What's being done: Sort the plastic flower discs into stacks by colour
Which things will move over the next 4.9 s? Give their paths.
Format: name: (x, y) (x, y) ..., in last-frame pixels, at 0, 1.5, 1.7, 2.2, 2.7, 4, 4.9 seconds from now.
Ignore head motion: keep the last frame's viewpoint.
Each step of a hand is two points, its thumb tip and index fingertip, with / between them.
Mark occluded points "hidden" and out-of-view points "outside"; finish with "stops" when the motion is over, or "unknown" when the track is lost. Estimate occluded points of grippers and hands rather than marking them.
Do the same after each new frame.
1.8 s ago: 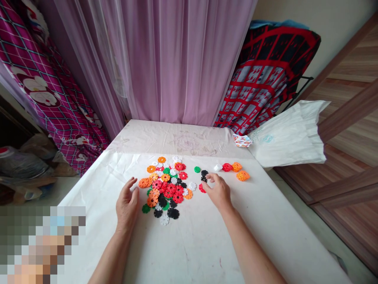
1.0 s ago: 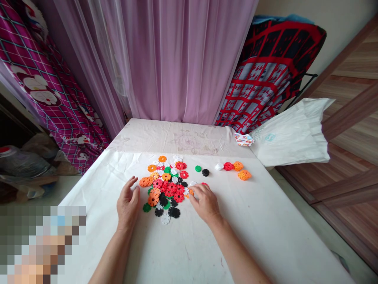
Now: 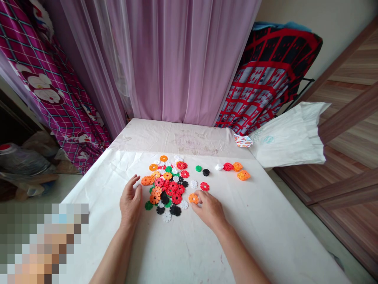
orange flower disc: (194, 198) hidden hidden (204, 204) stops
red flower disc: hidden (181, 187) (181, 187) (175, 185) (199, 182) (208, 187) hidden
red flower disc: hidden hidden hidden hidden (180, 187) (181, 188) (207, 186)
right hand: (194, 202)/(194, 197) (188, 192)/(187, 184) (192, 191)/(189, 187) (174, 188)/(174, 182) (201, 186)/(200, 177) (181, 191)/(177, 184) (209, 189)/(206, 186)

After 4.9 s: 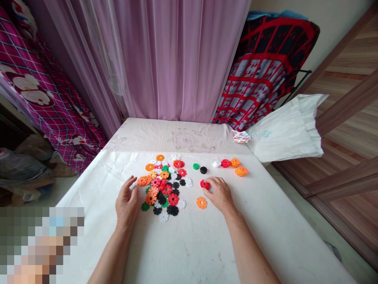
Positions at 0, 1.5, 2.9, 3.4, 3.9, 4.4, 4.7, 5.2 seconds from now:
red flower disc: (173, 199) (205, 183) (205, 185) hidden hidden hidden hidden hidden
red flower disc: (182, 172) (182, 172) (204, 172) (205, 184) hidden hidden hidden hidden
red flower disc: (178, 163) (178, 163) (178, 163) (178, 163) (178, 163) (179, 164) (194, 169) (206, 183)
right hand: (206, 187)/(204, 184) (206, 185)/(207, 178) (203, 176)/(202, 170) (206, 186)/(204, 180) (183, 167)/(179, 159) (176, 167)/(178, 161) (194, 172)/(190, 166) (208, 182)/(206, 180)

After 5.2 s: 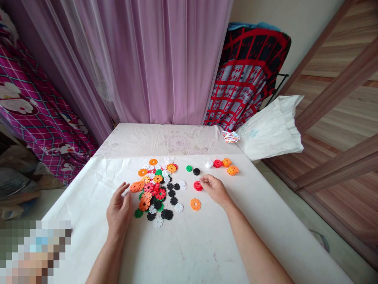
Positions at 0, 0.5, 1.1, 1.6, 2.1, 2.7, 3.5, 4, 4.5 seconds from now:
red flower disc: (175, 167) (175, 167) (175, 167) (175, 166) (200, 180) (196, 186) (196, 186) hidden hidden
red flower disc: (160, 193) (160, 193) (160, 193) (160, 193) (160, 193) (160, 193) (174, 191) (199, 185) (199, 186)
right hand: (201, 183)/(200, 182) (196, 188)/(193, 181) (190, 177)/(185, 173) (174, 171)/(174, 166) (201, 185)/(200, 180) (193, 185)/(188, 185) (172, 193)/(174, 188) (201, 186)/(201, 180) (199, 206)/(195, 204)

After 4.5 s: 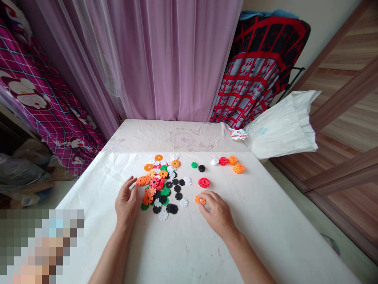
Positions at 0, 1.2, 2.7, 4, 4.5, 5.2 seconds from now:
orange flower disc: (200, 200) (197, 198) (190, 192) stops
white flower disc: (184, 203) (184, 203) (193, 212) (192, 211) (203, 204) (203, 201)
orange flower disc: (148, 196) (148, 196) (148, 196) (148, 196) (148, 196) (155, 192)
left hand: (135, 186)/(136, 180) (159, 212)/(163, 203) (139, 195)/(142, 187) (141, 195)/(144, 189) (137, 195)/(141, 187) (159, 190)/(152, 178)
right hand: (204, 202)/(200, 200) (199, 205)/(193, 203) (194, 214)/(191, 210) (193, 213)/(191, 208) (200, 202)/(197, 201) (175, 213)/(172, 214)

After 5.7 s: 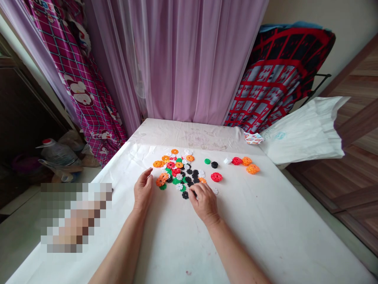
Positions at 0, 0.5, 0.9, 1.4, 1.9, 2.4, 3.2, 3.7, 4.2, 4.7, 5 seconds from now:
white flower disc: (201, 174) (201, 174) (201, 174) (201, 174) (201, 174) (201, 174) (203, 171) (212, 170) (215, 189) stops
white flower disc: (179, 186) (179, 186) (175, 186) (199, 185) (215, 190) (215, 190) (214, 191) (214, 191) hidden hidden hidden
right hand: (190, 190)/(189, 194) (185, 188)/(183, 188) (174, 188)/(174, 186) (200, 189)/(201, 183) (215, 192)/(216, 186) (215, 193)/(215, 187) (201, 172)/(201, 170) (210, 174)/(210, 168) (216, 192)/(215, 183) (216, 193)/(214, 184) (216, 188)/(215, 182)

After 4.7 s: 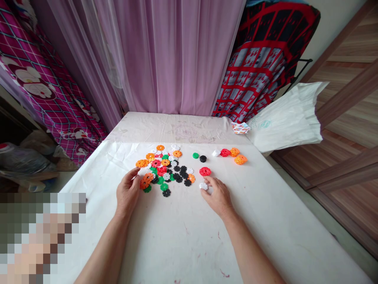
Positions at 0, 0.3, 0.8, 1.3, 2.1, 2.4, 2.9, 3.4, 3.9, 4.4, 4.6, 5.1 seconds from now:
white flower disc: (190, 170) (190, 170) (190, 170) (206, 174) (203, 186) (204, 186) hidden hidden hidden hidden hidden hidden
white flower disc: (167, 177) (167, 177) (167, 177) (167, 177) (167, 177) (167, 177) (167, 177) (174, 176) (204, 185) stops
orange flower disc: (146, 181) (146, 181) (146, 181) (146, 181) (146, 181) (146, 181) (146, 181) (146, 181) (146, 181) (146, 181) (145, 179) (137, 179)
left hand: (138, 176)/(139, 170) (138, 176)/(139, 169) (138, 176)/(140, 170) (138, 176)/(140, 170) (139, 176)/(140, 169) (138, 176)/(140, 169) (136, 176)/(139, 169) (135, 176)/(139, 169) (135, 176)/(137, 169) (148, 177)/(147, 169) (147, 178)/(145, 170) (134, 178)/(139, 172)
right hand: (205, 188)/(203, 179) (205, 184)/(203, 177) (188, 171)/(190, 170) (205, 176)/(203, 174) (204, 188)/(203, 183) (205, 188)/(203, 184) (174, 181)/(173, 176) (174, 177)/(172, 175) (208, 185)/(206, 183) (205, 186)/(203, 184) (203, 185)/(200, 185) (154, 178)/(152, 174)

